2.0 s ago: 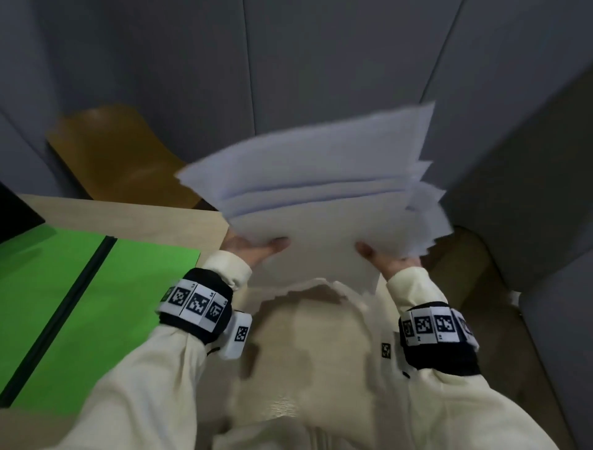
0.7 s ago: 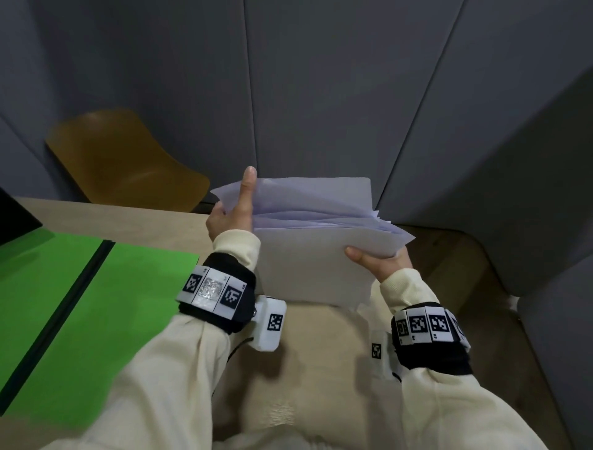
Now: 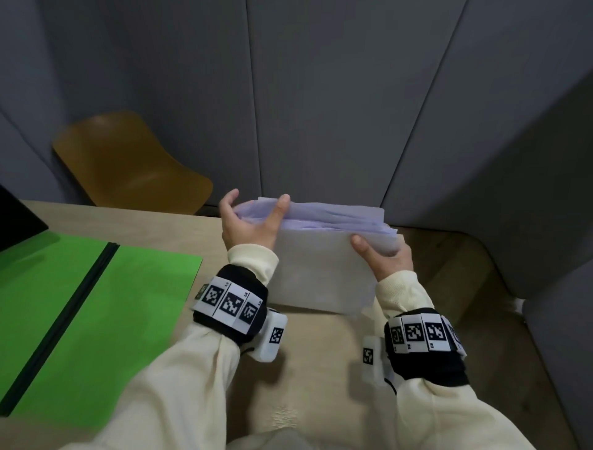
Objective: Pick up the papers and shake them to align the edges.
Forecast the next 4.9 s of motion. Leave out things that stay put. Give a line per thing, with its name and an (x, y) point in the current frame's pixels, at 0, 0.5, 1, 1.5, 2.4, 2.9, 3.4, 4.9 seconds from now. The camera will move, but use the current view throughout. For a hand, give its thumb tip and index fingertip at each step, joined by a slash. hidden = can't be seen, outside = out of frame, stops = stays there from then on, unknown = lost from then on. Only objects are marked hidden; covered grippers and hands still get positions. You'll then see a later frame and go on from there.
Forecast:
stack of white papers: (320, 256) (318, 269) (326, 234) (335, 243) (325, 257) (329, 258) (327, 259) (297, 257)
left hand: (280, 193)/(237, 186) (286, 280)/(270, 256) (272, 240)/(267, 240) (292, 239)/(278, 230) (257, 190)/(269, 197) (310, 231)/(283, 202) (297, 230)/(283, 219) (221, 202)/(216, 185)
right hand: (352, 239)/(370, 230) (353, 252)/(361, 249) (373, 225)/(381, 216) (351, 260)/(365, 257) (352, 251)/(362, 254) (376, 202)/(375, 223) (370, 231)/(374, 223) (375, 271)/(379, 273)

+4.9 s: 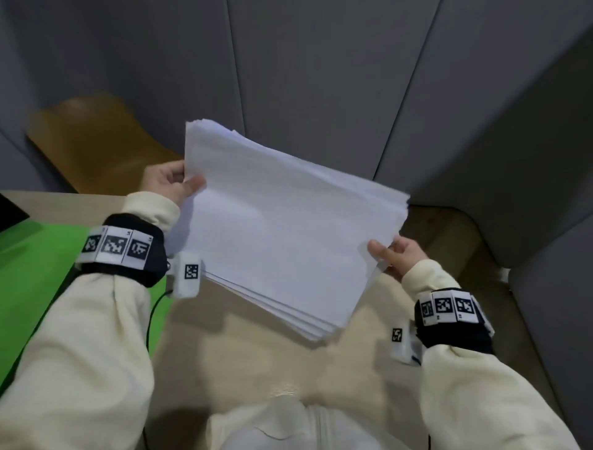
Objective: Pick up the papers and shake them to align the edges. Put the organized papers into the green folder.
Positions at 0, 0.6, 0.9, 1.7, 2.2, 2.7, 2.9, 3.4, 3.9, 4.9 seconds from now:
stack of white papers: (285, 232) (288, 254) (287, 236) (292, 246) (293, 245) (293, 246) (292, 247) (293, 245) (302, 264) (306, 244)
left hand: (205, 178)/(199, 162) (207, 233)/(204, 224) (208, 223)/(204, 210) (226, 216)/(225, 228) (224, 221)/(227, 233) (226, 222)/(225, 236) (226, 223)/(224, 239) (249, 239)/(240, 243) (251, 255)/(245, 237) (236, 240)/(239, 232)
right hand: (364, 243)/(368, 244) (385, 221)/(369, 226) (359, 236)/(364, 237) (366, 218)/(364, 226) (368, 215)/(366, 223) (365, 213)/(367, 226) (363, 215)/(371, 226) (344, 256)/(356, 256) (372, 247)/(371, 236) (385, 225)/(370, 225)

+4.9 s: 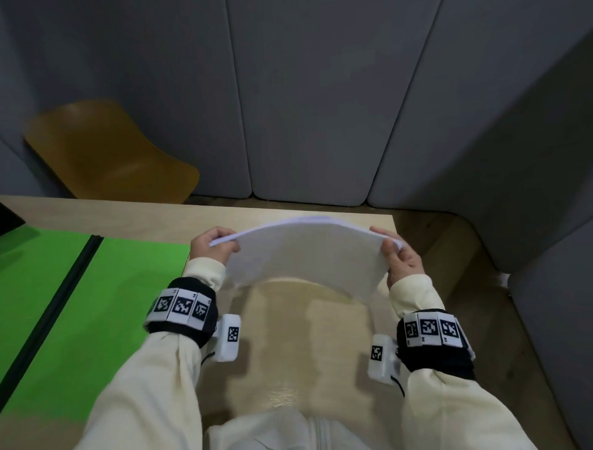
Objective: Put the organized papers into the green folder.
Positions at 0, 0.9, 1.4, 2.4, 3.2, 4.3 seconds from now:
stack of white papers: (306, 252) (311, 256) (308, 246) (310, 244) (310, 241) (313, 267)
left hand: (235, 248)/(238, 240) (259, 227)/(268, 219) (259, 210)/(262, 219) (244, 184)/(265, 191) (242, 184)/(269, 188) (288, 244)/(287, 232)
right hand: (385, 233)/(370, 233) (389, 238)/(384, 244) (357, 228)/(360, 224) (374, 201)/(366, 203) (386, 196)/(359, 195) (360, 222)/(359, 228)

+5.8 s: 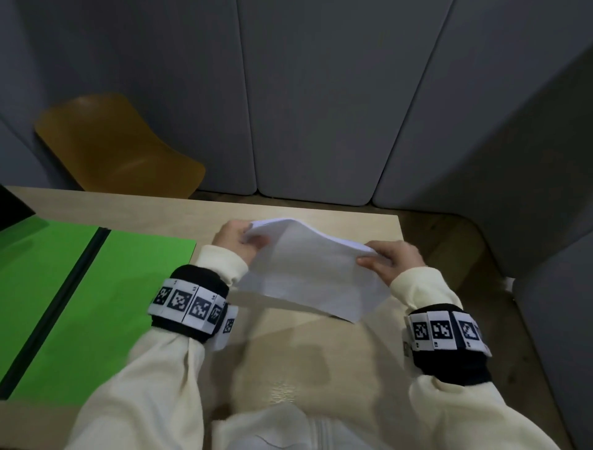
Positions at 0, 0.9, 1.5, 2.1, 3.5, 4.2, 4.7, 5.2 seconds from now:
stack of white papers: (310, 271) (314, 274) (307, 277) (305, 261) (176, 316) (235, 309) (220, 301) (225, 302)
green folder with black spine: (63, 306) (63, 306) (63, 306) (63, 306) (0, 310) (102, 292) (141, 293) (143, 297)
left hand: (265, 234)/(270, 236) (294, 275)/(278, 248) (272, 228)/(289, 228) (271, 274)/(263, 267) (45, 328)/(44, 324) (159, 310)/(158, 308) (86, 317)/(55, 310) (83, 305)/(33, 307)
right hand: (359, 257)/(356, 254) (348, 266)/(352, 261) (359, 230)/(340, 229) (327, 268)/(337, 266) (189, 318)/(217, 316) (252, 311)/(278, 313) (244, 296)/(259, 285) (246, 303)/(264, 300)

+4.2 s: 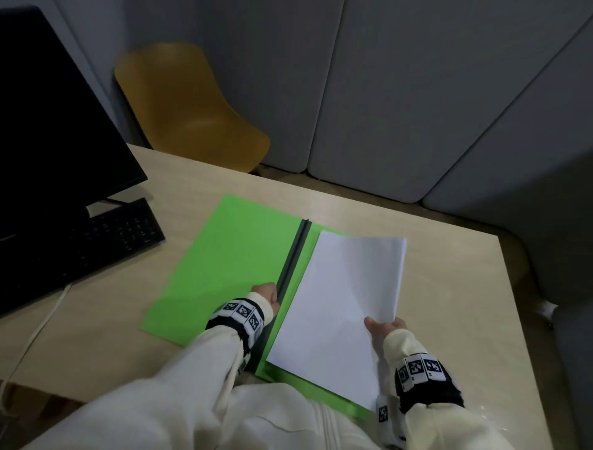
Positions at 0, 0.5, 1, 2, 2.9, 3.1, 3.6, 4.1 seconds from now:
stack of white papers: (340, 311) (326, 301) (324, 300) (325, 307) hidden hidden hidden hidden
green folder with black spine: (276, 297) (278, 292) (278, 294) (272, 317) (351, 326) (343, 323) (313, 305) (298, 305)
left hand: (269, 301)/(275, 301) (197, 296)/(165, 283) (193, 282)/(144, 277) (226, 258)/(243, 261) (277, 316)/(271, 309) (271, 307)/(263, 299) (257, 305)/(249, 305) (249, 316)/(246, 305)
right hand: (368, 320)/(387, 324) (359, 304)/(368, 292) (354, 308)/(366, 306) (346, 273)/(353, 266) (379, 348)/(385, 333) (367, 344)/(375, 335) (343, 327)/(352, 313) (349, 332)/(356, 322)

